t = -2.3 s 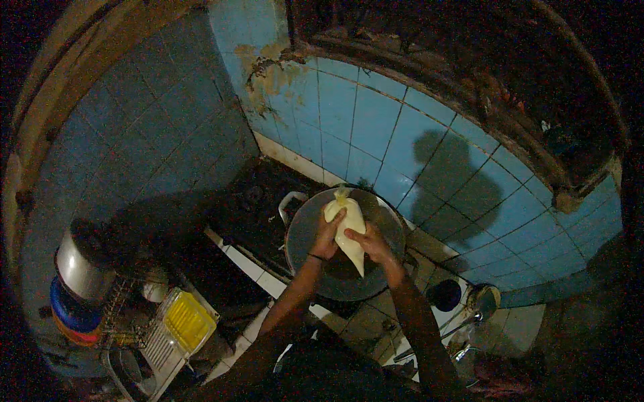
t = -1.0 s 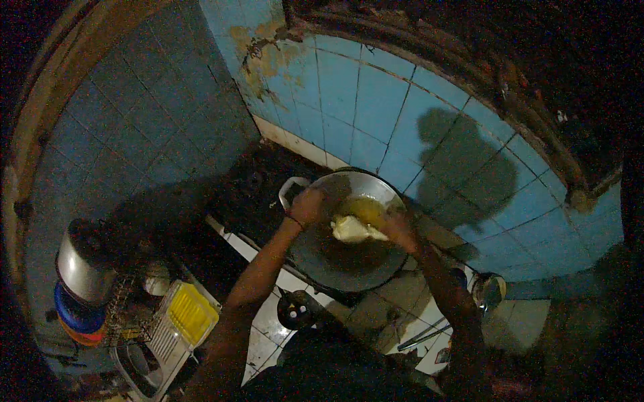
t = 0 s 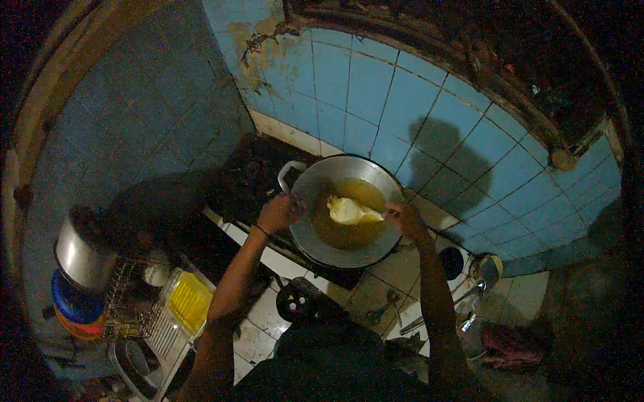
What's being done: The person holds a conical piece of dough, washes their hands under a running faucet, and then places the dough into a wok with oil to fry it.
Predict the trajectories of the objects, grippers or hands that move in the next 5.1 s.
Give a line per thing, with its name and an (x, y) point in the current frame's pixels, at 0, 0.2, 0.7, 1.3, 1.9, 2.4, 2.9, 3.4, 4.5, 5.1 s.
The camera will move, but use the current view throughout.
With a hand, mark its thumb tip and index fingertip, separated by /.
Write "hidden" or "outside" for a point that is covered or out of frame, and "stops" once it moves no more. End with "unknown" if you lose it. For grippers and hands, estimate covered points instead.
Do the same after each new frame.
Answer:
left hand: (303, 210)/(293, 205) (301, 216)/(297, 208) (329, 230)/(337, 221) (341, 226)/(343, 214) (329, 223)/(334, 214) (326, 225)/(332, 219) (302, 221)/(300, 206) (297, 227)/(296, 215) (302, 231)/(304, 219) (302, 229)/(301, 222)
right hand: (382, 216)/(385, 212) (368, 223)/(368, 211) (346, 229)/(343, 223) (376, 223)/(375, 219) (374, 206)/(377, 196) (383, 215)/(389, 208) (383, 220)/(387, 214) (389, 221)/(394, 214) stops

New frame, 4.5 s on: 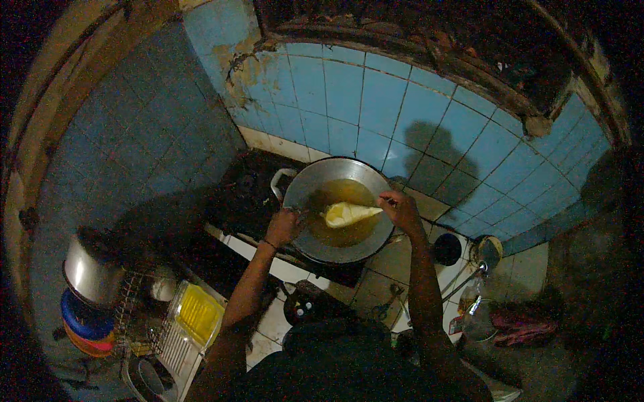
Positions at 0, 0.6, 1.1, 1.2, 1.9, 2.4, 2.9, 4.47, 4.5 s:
pale yellow cone-shaped bag of dough: (348, 214) (347, 214) (348, 213) (348, 213) (343, 216) (312, 208) (365, 206) (341, 196) (340, 198)
left hand: (301, 224)/(301, 214) (300, 223)/(299, 216) (305, 221)/(309, 211) (311, 217)/(314, 208) (322, 213)/(324, 204) (329, 194)/(332, 185) (379, 201)/(379, 196) (335, 186)/(345, 185) (336, 186)/(344, 186)
right hand: (380, 202)/(382, 198) (381, 202)/(383, 198) (394, 196)/(396, 192) (398, 199)/(400, 194) (406, 210)/(408, 206) (402, 208)/(404, 203) (420, 219)/(421, 213) (357, 215)/(353, 210) (357, 219)/(353, 213)

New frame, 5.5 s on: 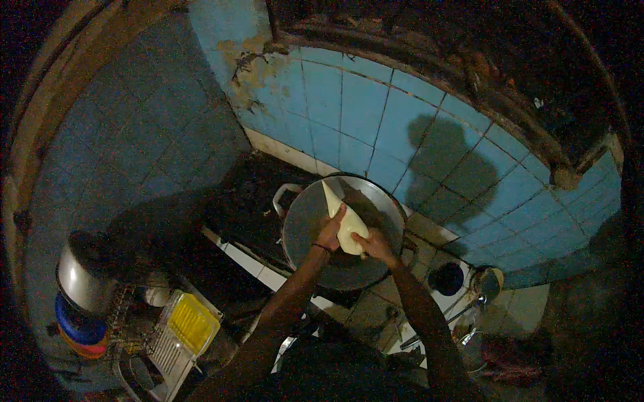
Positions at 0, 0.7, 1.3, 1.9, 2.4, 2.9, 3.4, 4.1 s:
pale yellow cone-shaped bag of dough: (348, 226) (353, 230) (345, 230) (349, 228) (349, 214) (341, 209) stops
left hand: (343, 207)/(347, 210) (346, 189)/(351, 199) (349, 205)/(352, 209) (352, 209)/(352, 219) (341, 194)/(343, 202) (351, 220)/(348, 210) (353, 225)/(350, 209) (344, 217)/(344, 206)
right hand: (351, 238)/(354, 235) (359, 232)/(356, 230) (348, 230)/(344, 225) (355, 220)/(352, 216) (360, 224)/(358, 220) (360, 218)/(358, 216) (363, 221)/(363, 215) (363, 222)/(358, 219)

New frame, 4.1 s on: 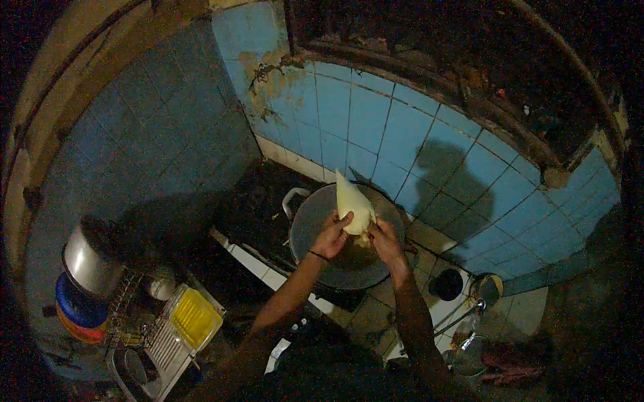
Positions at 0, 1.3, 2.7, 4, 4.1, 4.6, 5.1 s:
pale yellow cone-shaped bag of dough: (352, 207) (357, 218) (359, 231) (357, 230) (359, 232) (361, 236) (369, 242)
left hand: (353, 216)/(353, 207) (352, 214)/(352, 216) (344, 186)/(352, 192) (355, 208)/(355, 210) (362, 210)/(365, 211) (365, 218)/(361, 223) (372, 227)/(373, 223)
right hand: (370, 224)/(364, 222) (361, 214)/(360, 210) (369, 234)/(363, 227) (366, 240)/(362, 230) (373, 236)/(369, 228) (373, 228)/(366, 227) (371, 234)/(370, 232)

